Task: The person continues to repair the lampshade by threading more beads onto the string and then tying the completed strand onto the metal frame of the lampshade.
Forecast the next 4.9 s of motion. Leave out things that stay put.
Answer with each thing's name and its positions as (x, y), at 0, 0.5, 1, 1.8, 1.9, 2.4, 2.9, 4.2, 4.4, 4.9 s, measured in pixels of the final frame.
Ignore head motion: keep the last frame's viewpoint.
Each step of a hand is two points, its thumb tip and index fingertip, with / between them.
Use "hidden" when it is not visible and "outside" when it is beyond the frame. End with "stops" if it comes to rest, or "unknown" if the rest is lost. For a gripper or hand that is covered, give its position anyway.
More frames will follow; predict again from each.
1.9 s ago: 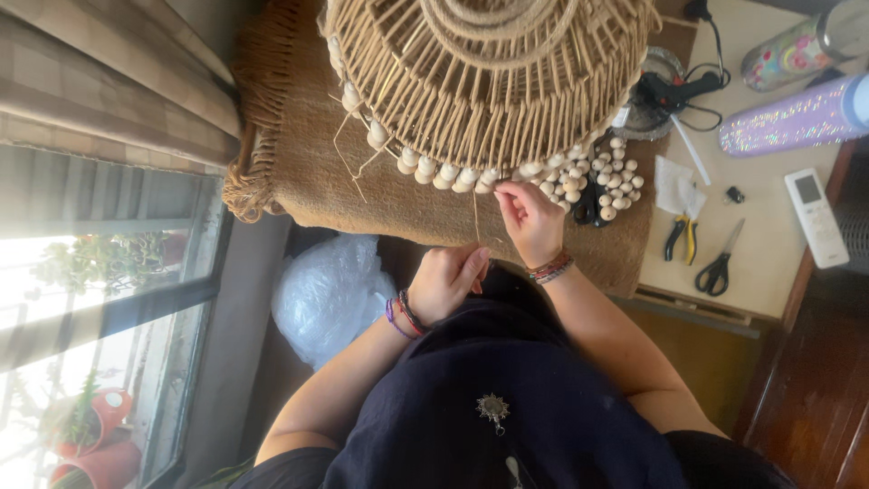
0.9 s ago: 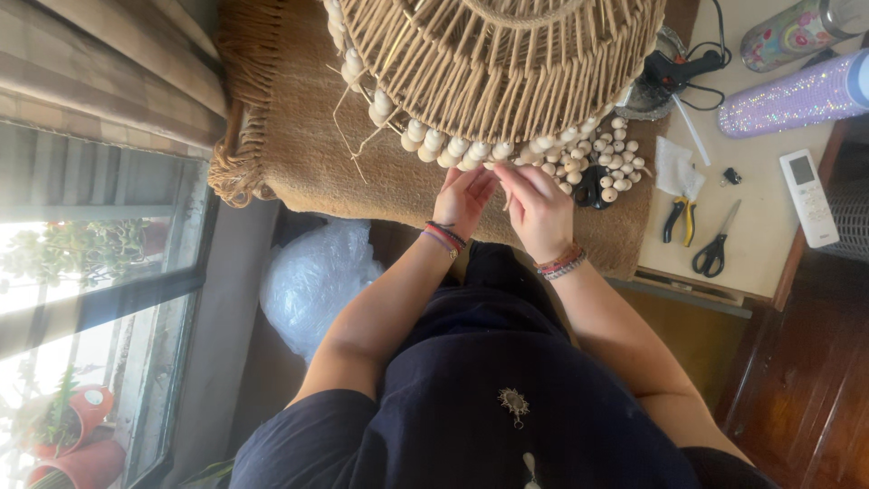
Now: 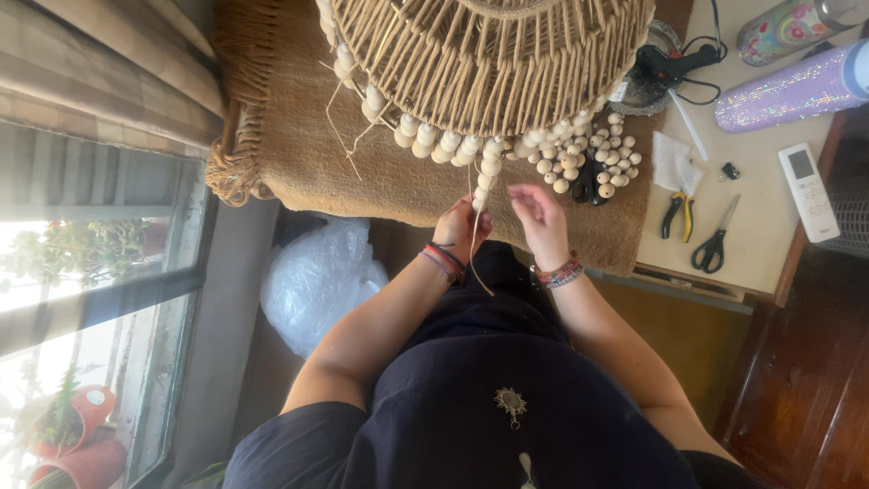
tan twine strand: (475, 231) (500, 225) (506, 239) (496, 224) (503, 214) (515, 191) (531, 213) (493, 166) (478, 156) (439, 152)
large wooden bead: (490, 167) (503, 174) (510, 194) (508, 210) (512, 215) (523, 203) (560, 244) (578, 235) (606, 238) (663, 222)
handful of wooden beads: (493, 147) (498, 151) (501, 155) (499, 158) (499, 155) (508, 160) (480, 146) (536, 213) (522, 202) (464, 188)
left hand: (475, 201)/(480, 195) (503, 222)/(499, 222) (519, 240)/(512, 237) (497, 168)/(510, 156) (510, 158)/(524, 157) (495, 107)/(514, 148) (458, 97)/(483, 129) (508, 186)/(524, 189) (493, 177)/(509, 182) (432, 169)/(450, 173)
right hand: (512, 198)/(510, 186) (506, 194)/(503, 175) (520, 185)/(507, 174) (516, 187)/(493, 179) (519, 190)/(500, 177) (528, 204)/(514, 198) (565, 247)/(553, 236) (584, 236)/(566, 228) (614, 239)/(594, 231) (672, 223)/(649, 220)

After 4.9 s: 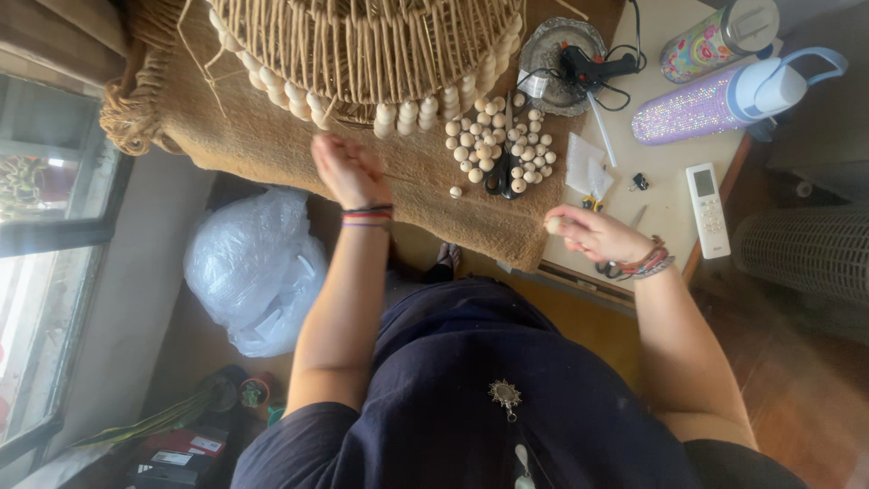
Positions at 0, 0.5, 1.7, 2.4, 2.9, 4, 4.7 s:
tan twine strand: (330, 122) (442, 171) (405, 155) (436, 177) (354, 195) (420, 216) (352, 173)
large wooden bead: (554, 224) (521, 194) (518, 138) hidden hidden hidden hidden
handful of wooden beads: (356, 163) (479, 211) (470, 153) hidden hidden hidden hidden
left hand: (323, 139)/(341, 145) (469, 181)/(478, 187) (479, 154)/(479, 147) (485, 168)/(490, 169) (417, 168)/(427, 173) (469, 187)/(461, 188) (361, 205)/(360, 173)
right hand: (561, 226)/(543, 221) (526, 196)/(510, 188) (521, 144)/(525, 127) (482, 171)/(476, 156) (491, 154)/(491, 151) (486, 177)/(481, 174) (495, 162)/(494, 150)

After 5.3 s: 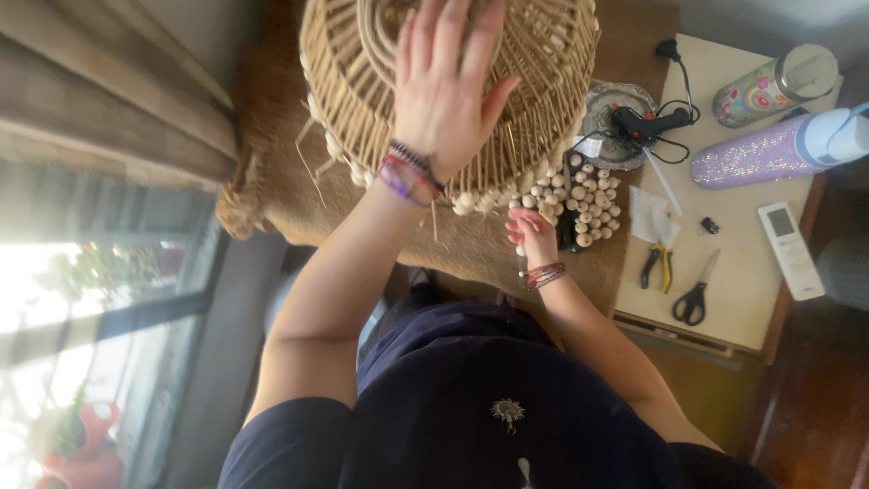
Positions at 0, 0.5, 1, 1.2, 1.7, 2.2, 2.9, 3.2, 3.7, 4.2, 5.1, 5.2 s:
woven lampshade with wooden beads: (448, 82) (406, 72) (377, 71) (376, 75) (417, 93) (420, 97) (379, 81) (394, 85) (387, 81) (386, 77) (375, 67) (368, 63)
left hand: (515, 73)/(491, 3) (381, 56)/outside (312, 42)/outside (294, 35)/outside (255, 43)/(268, 16) (264, 31)/(279, 12) (397, 144)/(414, 90) (399, 142)/(414, 88) (398, 119)/(415, 67) (407, 89)/(421, 39) (397, 89)/(415, 36) (375, 81)/(395, 23)
right hand: (516, 216)/(512, 211) (490, 195)/(500, 179) (466, 151)/(468, 135) (479, 143)/(475, 126) (548, 191)/(535, 169) (537, 194)/(530, 177) (503, 206)/(543, 181) (454, 217)/(479, 182) (455, 202)/(490, 165) (451, 201)/(464, 167) (453, 197)/(459, 168) (472, 193)/(474, 169)

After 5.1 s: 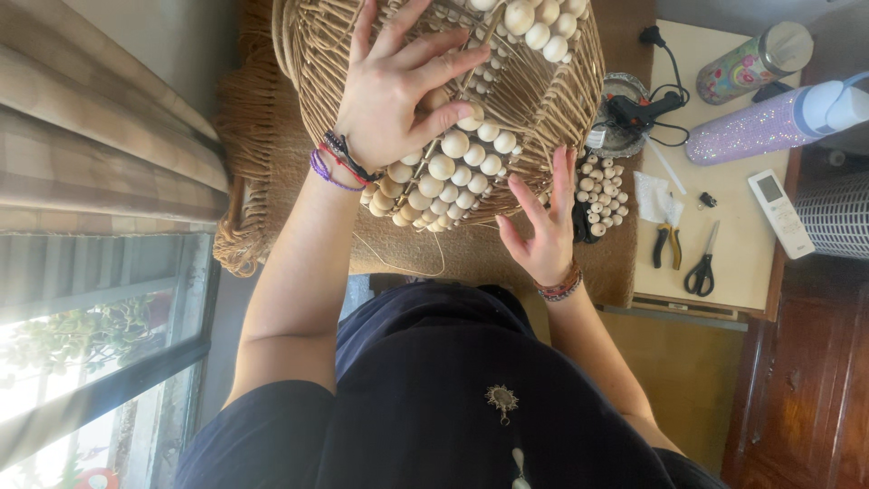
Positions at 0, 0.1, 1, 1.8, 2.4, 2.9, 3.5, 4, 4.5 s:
woven lampshade with wooden beads: (443, 88) (441, 86) (452, 92) (464, 87) (422, 61) (407, 100) (407, 103) (417, 89) (467, 109)
left hand: (471, 110)/(483, 52) (454, 105)/(466, 40) (291, 7)/(287, 20) outside outside (424, 47)/(417, 15) (415, 33)/(404, 14) outside outside
right hand: (503, 210)/(512, 180) (524, 203)/(530, 180) (589, 165)/(577, 154) (570, 181)/(548, 159) (457, 178)/(444, 168) (481, 231)/(479, 221) (499, 204)/(499, 205) (516, 196)/(498, 191) (554, 270)/(533, 237)

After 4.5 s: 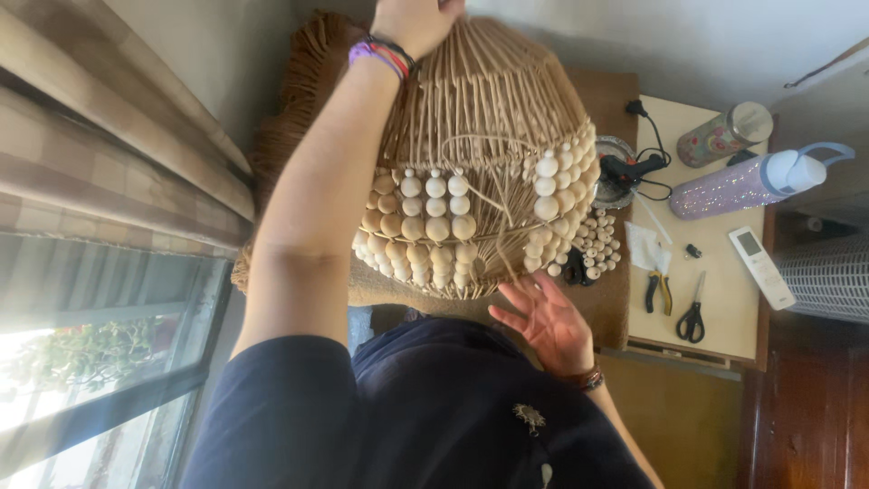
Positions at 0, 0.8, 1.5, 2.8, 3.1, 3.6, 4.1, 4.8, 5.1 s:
woven lampshade with wooden beads: (475, 166) (446, 167) (441, 166) (442, 164) (439, 162) (451, 160) stops
tan twine strand: (478, 139) (478, 139) (478, 139) (470, 137) (476, 135) (504, 148) (577, 99) (438, 96) (470, 99)
left hand: (454, 14)/(458, 22) (460, 143)/(478, 114) (445, 143)/(466, 113) (449, 178)/(441, 135) (447, 171)/(447, 143) (451, 139)/(457, 114) (472, 143)/(514, 103) (491, 125)/(492, 120) (497, 128)/(488, 124)
right hand: (551, 305)/(533, 276) (545, 275)/(538, 266) (470, 227)/(449, 204) (477, 125)/(474, 126) (485, 118)/(475, 124) (513, 139)/(514, 135) (567, 107)/(562, 112) (610, 152)/(597, 141) (554, 205)/(548, 195)

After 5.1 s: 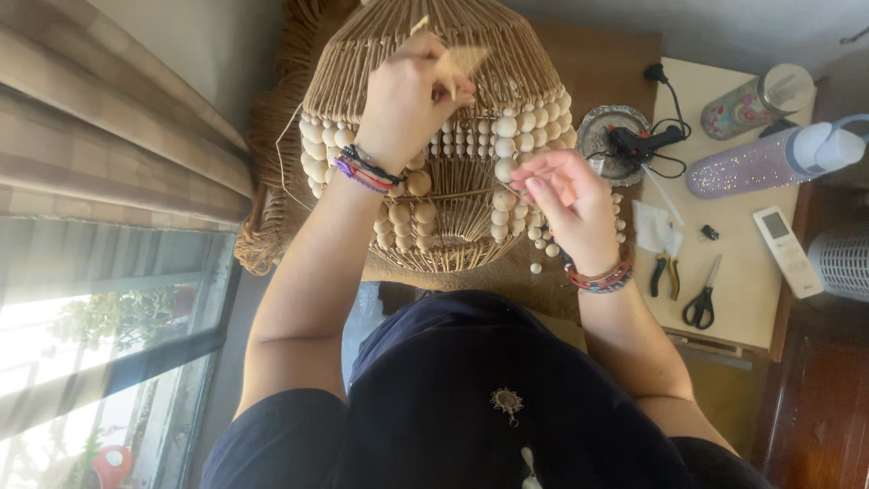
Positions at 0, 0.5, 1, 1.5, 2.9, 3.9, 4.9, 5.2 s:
tan twine strand: (455, 61) (452, 86) (458, 30) (454, 32) (523, 92) (544, 99) (452, 55) (547, 81)
left hand: (476, 94)/(465, 90) (479, 94)/(464, 91) (471, 101)/(461, 94) (468, 106)/(473, 89) (436, 116)/(452, 98) (435, 97)/(451, 90) (446, 116)/(455, 99) (451, 118)/(449, 90)
right hand: (529, 180)/(523, 170) (467, 154)/(467, 149) (449, 123)/(466, 134) (491, 145)/(501, 173) (478, 81)/(471, 84) (473, 83)/(468, 83) (501, 93)/(505, 105) (470, 64)/(468, 68)

